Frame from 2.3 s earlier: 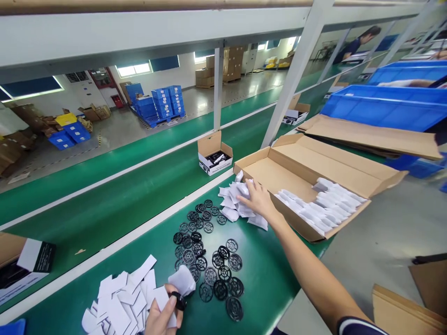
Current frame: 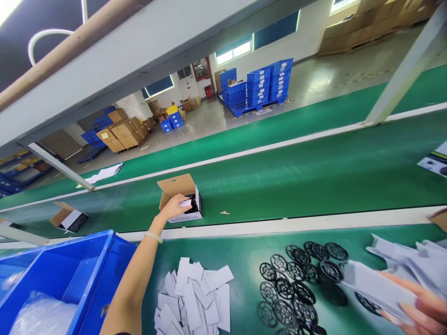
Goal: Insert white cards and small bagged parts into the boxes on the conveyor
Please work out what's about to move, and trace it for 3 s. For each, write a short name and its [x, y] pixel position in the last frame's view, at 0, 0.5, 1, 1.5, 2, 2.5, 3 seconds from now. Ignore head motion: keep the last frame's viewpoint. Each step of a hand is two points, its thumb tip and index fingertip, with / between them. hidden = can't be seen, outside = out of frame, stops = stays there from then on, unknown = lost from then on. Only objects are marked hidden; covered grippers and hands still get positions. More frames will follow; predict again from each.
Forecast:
white card: [185, 203] [234, 202] stops
small white bagged part: hidden [207, 199] [197, 203] [217, 202] stops
white card: hidden hidden hidden hidden [225, 303] [239, 326] outside
black plastic wheel: hidden hidden hidden hidden hidden [264, 333] outside
left hand: [189, 205]/[190, 199] [172, 259]/[174, 250] [157, 303]/[159, 293] [224, 290]/[229, 268] [246, 311]/[245, 311] [263, 329]/outside outside

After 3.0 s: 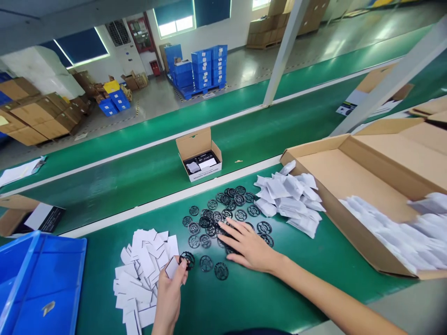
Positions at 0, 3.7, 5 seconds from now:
white card: [172, 267] [126, 194] [126, 194]
small white bagged part: hidden [167, 206] [140, 182]
left hand: [184, 258]/[183, 265] [111, 200]/[116, 193] [137, 251]/[142, 234]
right hand: [227, 253]/[218, 236] [159, 199]/[162, 197] [161, 200]/[156, 202]

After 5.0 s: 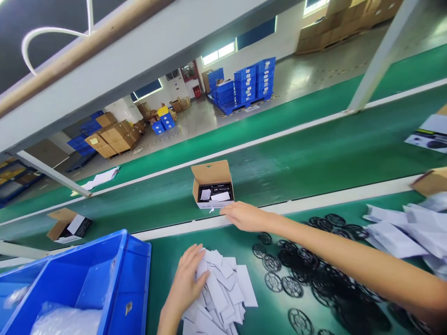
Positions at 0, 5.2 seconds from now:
left hand: [203, 270]/[206, 252] [158, 198]/[159, 206]

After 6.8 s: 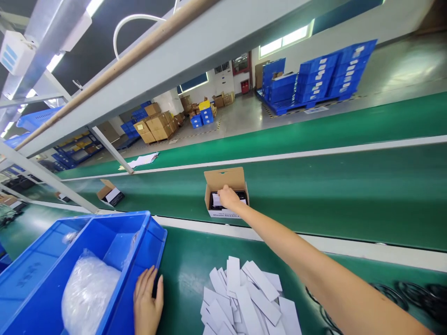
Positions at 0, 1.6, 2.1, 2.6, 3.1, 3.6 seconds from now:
small white bagged part: [217, 199] [368, 225] stops
black plastic wheel: hidden [323, 326] outside hidden outside outside
left hand: [160, 280]/[158, 270] outside unknown
right hand: [220, 198]/[218, 197] outside/[313, 313] outside unknown

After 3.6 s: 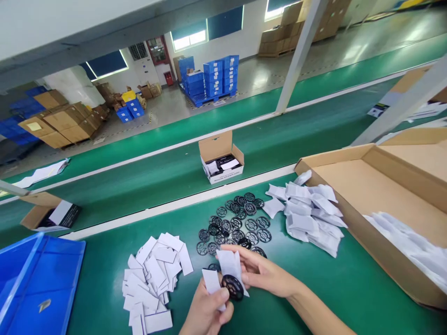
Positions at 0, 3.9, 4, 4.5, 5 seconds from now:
white card: [212, 285] [141, 197] stops
small white bagged part: [230, 266] hidden [127, 191] [139, 188] [148, 184]
left hand: [227, 287]/[227, 284] [125, 230]/[127, 224] stops

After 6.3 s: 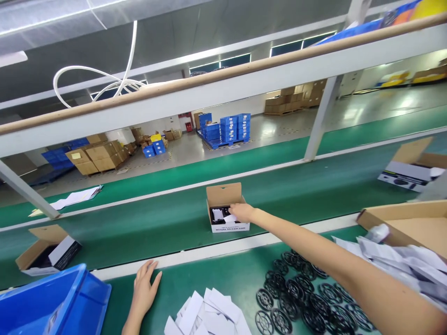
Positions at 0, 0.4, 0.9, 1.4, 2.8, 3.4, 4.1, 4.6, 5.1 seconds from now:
white card: [231, 218] [238, 216] [251, 214] [251, 214] [251, 214] hidden hidden hidden hidden
small white bagged part: [218, 214] [218, 214] [241, 209] hidden hidden hidden hidden hidden hidden
white card: hidden hidden hidden hidden outside [175, 298] hidden hidden [174, 235]
black plastic wheel: hidden hidden hidden hidden outside [185, 289] hidden hidden hidden
left hand: [158, 273]/[159, 263] [158, 273]/[158, 263] [158, 272]/[157, 263] [157, 272]/[157, 262] outside [187, 289]/[183, 288] [146, 225]/[141, 229] [161, 226]/[159, 230] [162, 244]/[165, 245]
right hand: [236, 219]/[233, 215] [241, 214]/[243, 214] [237, 211]/[238, 208] [248, 209]/[249, 207] outside unknown

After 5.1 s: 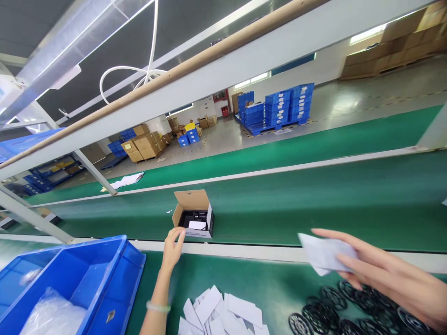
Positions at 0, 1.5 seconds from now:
small white bagged part: [325, 253] [224, 218]
left hand: [184, 232]/[188, 232] [239, 311]/[252, 295]
right hand: [318, 243]/[300, 229] [278, 276]/[275, 278]

